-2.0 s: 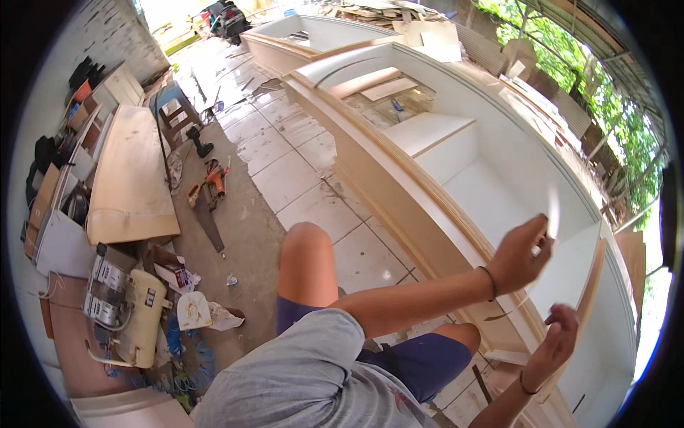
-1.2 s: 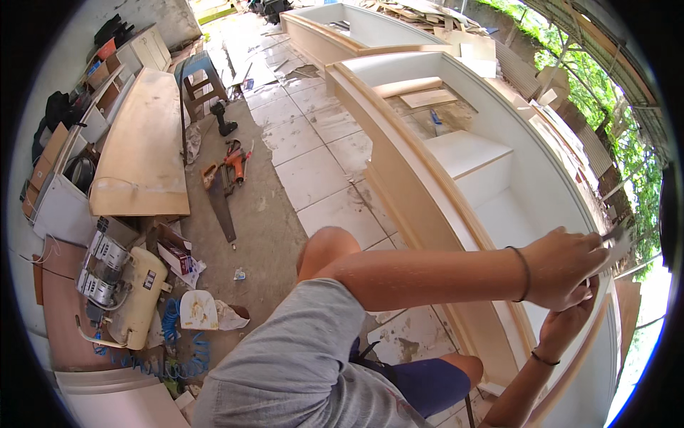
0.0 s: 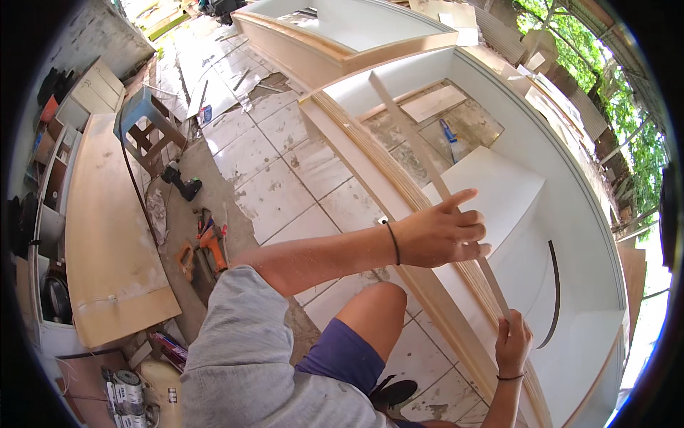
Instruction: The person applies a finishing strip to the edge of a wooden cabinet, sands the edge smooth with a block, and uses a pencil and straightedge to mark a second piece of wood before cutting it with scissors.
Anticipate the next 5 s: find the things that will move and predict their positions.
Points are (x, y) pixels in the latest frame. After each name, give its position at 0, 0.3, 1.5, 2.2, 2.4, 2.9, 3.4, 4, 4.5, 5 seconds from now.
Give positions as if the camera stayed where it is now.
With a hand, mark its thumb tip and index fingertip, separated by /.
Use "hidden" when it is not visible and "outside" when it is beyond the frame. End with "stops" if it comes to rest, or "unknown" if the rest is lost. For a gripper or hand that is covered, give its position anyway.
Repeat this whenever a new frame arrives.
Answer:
long light wood-grain edging strip: (446, 195) (449, 228) (389, 172) (391, 167) (391, 167) (389, 167) (386, 164) (384, 165) (380, 167) (375, 166)
left hand: (468, 253)/(482, 252) (448, 236)/(444, 206) (356, 126)/(334, 117) (360, 123)/(338, 113) (358, 122)/(336, 111) (353, 118)/(334, 110) (344, 112)/(328, 103) (342, 111)/(325, 102) (342, 109)/(327, 102) (338, 112)/(318, 104)
right hand: (504, 318)/(508, 315) (496, 320)/(500, 317) (452, 245)/(454, 241) (454, 255)/(455, 251) (453, 251)/(454, 248) (441, 242)/(444, 246) (440, 239)/(443, 232) (427, 223)/(431, 213) (367, 152)/(366, 140) (367, 149)/(365, 142)

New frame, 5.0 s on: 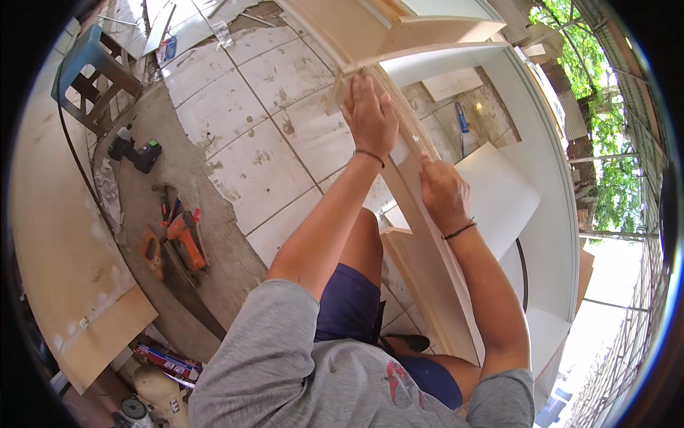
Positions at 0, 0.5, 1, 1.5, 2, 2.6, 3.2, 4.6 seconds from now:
long light wood-grain edging strip: (432, 195) (431, 193) (430, 196) (449, 236) (446, 238) (459, 280) (466, 296) (472, 300)
left hand: (390, 99)/(363, 77) (378, 82)/(343, 86) (372, 75)/(339, 84) (372, 94)/(380, 76) (363, 91)/(377, 83) (413, 189)/(444, 162) (437, 233)/(452, 213) (463, 277)/(469, 259)
right hand: (426, 169)/(424, 158) (427, 174)/(425, 156) (425, 176)/(423, 158) (441, 210)/(440, 208) (433, 203)/(442, 191) (450, 253)/(457, 245) (474, 330)/(474, 330) (473, 323)/(474, 321)

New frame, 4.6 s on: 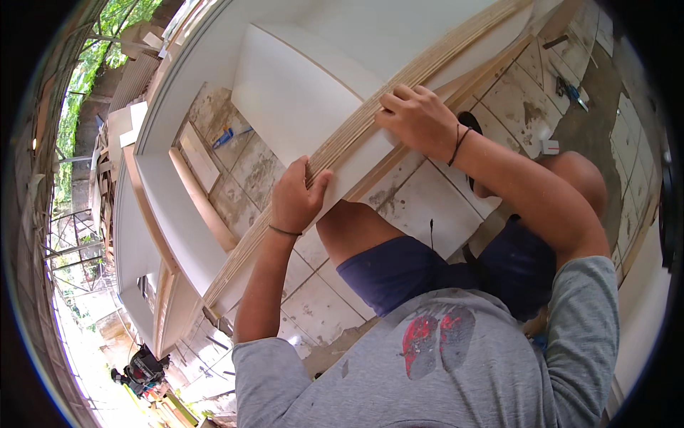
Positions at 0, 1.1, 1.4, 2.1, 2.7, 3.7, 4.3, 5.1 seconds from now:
long light wood-grain edging strip: (358, 139) (357, 166) (347, 173) (382, 115) (386, 95) (402, 56) (418, 57) (455, 27)
left hand: (326, 172)/(307, 163) (280, 240)/(259, 217) (277, 240)/(255, 223) (302, 208)/(279, 186) (390, 101)/(376, 78) (384, 91)/(359, 82) (467, 31)/(445, 42) (503, 12)/outside
right hand: (394, 121)/(391, 120) (384, 125)/(362, 108) (325, 189)/(303, 170) (448, 72)/(444, 69) (450, 55)/(454, 55) (499, 14)/(495, 13) (502, 20)/(497, 15) (535, 1)/(532, 1)

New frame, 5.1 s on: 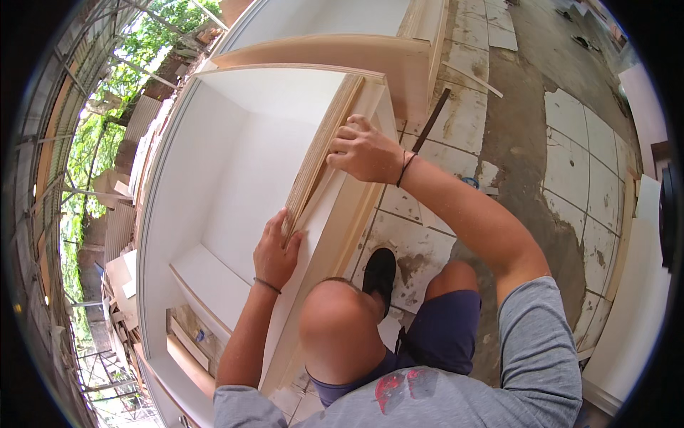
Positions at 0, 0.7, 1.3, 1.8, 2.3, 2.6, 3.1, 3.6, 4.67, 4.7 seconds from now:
long light wood-grain edging strip: (305, 212) (295, 214) (291, 197) (286, 191) (279, 189) (285, 329) stops
left hand: (300, 232)/(284, 207) (301, 211)/(286, 179) (328, 145)/(306, 112) (349, 94)/(330, 79) (342, 94)/(324, 86) (299, 197)/(278, 164) (264, 343)/(245, 329) (263, 337)/(249, 330) (296, 310)/(276, 308) (298, 310)/(278, 308)
right hand: (342, 158)/(339, 160) (338, 143)/(331, 141) (361, 145)/(352, 129) (429, 183)/(429, 169) (437, 211)/(442, 203) (437, 222)/(441, 215) (492, 259)/(493, 254) (503, 266)/(508, 257) (433, 96)/(439, 92) (426, 88)/(434, 85)

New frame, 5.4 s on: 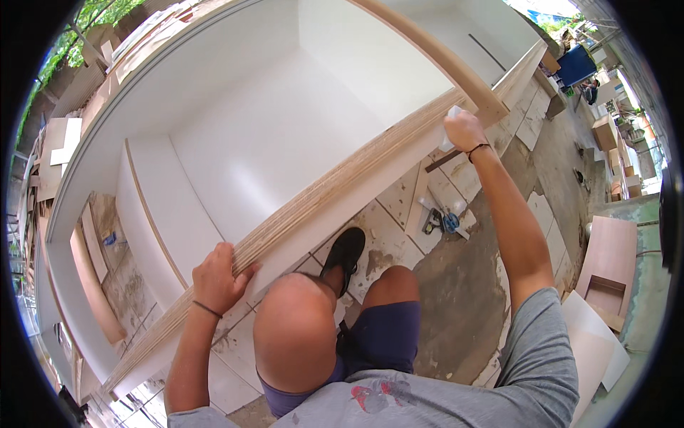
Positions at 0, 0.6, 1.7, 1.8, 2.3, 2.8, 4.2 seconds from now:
white sanding block: (451, 126) (418, 153) (240, 287) (219, 295) (257, 269) (221, 293) (128, 373)
left hand: (254, 265)/(230, 254) (260, 253)/(233, 244) (157, 305)/(165, 314) (158, 303)/(166, 312) (153, 304)/(163, 310) (154, 303)/(166, 310) (112, 384)/(112, 382)
right hand: (446, 125)/(451, 128) (410, 149)/(418, 145) (232, 286)/(252, 275) (218, 304)/(232, 290) (275, 262)/(244, 249) (236, 287)/(205, 278) (130, 370)/(119, 371)

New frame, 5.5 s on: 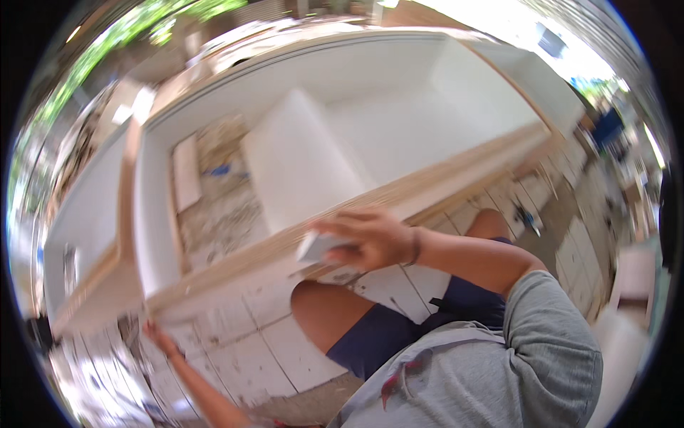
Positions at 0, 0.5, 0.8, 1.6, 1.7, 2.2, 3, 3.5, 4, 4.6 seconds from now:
white sanding block: (318, 246) (574, 227) (523, 287) (518, 207) (517, 203) stops
short edging strip with dark backing: (530, 178) (530, 178) (530, 178) (530, 178) (530, 178) (530, 178) (531, 186) (560, 172) (566, 171) (563, 152)
left hand: (157, 318)/(154, 314) (242, 241)/(223, 227) (439, 174)/(420, 147) (502, 156)/(492, 138) (506, 154)/(498, 137) (505, 155)/(501, 140) (499, 155)/(492, 139) (502, 153)/(495, 137) stops
right hand: (340, 255)/(322, 226) (571, 232)/(581, 232) (517, 295)/(526, 288) (513, 218)/(510, 212) (513, 216)/(509, 210) (526, 215)/(520, 208) (513, 196)/(510, 193) (555, 165)/(551, 166) (570, 161)/(567, 159) (563, 156)/(562, 148)

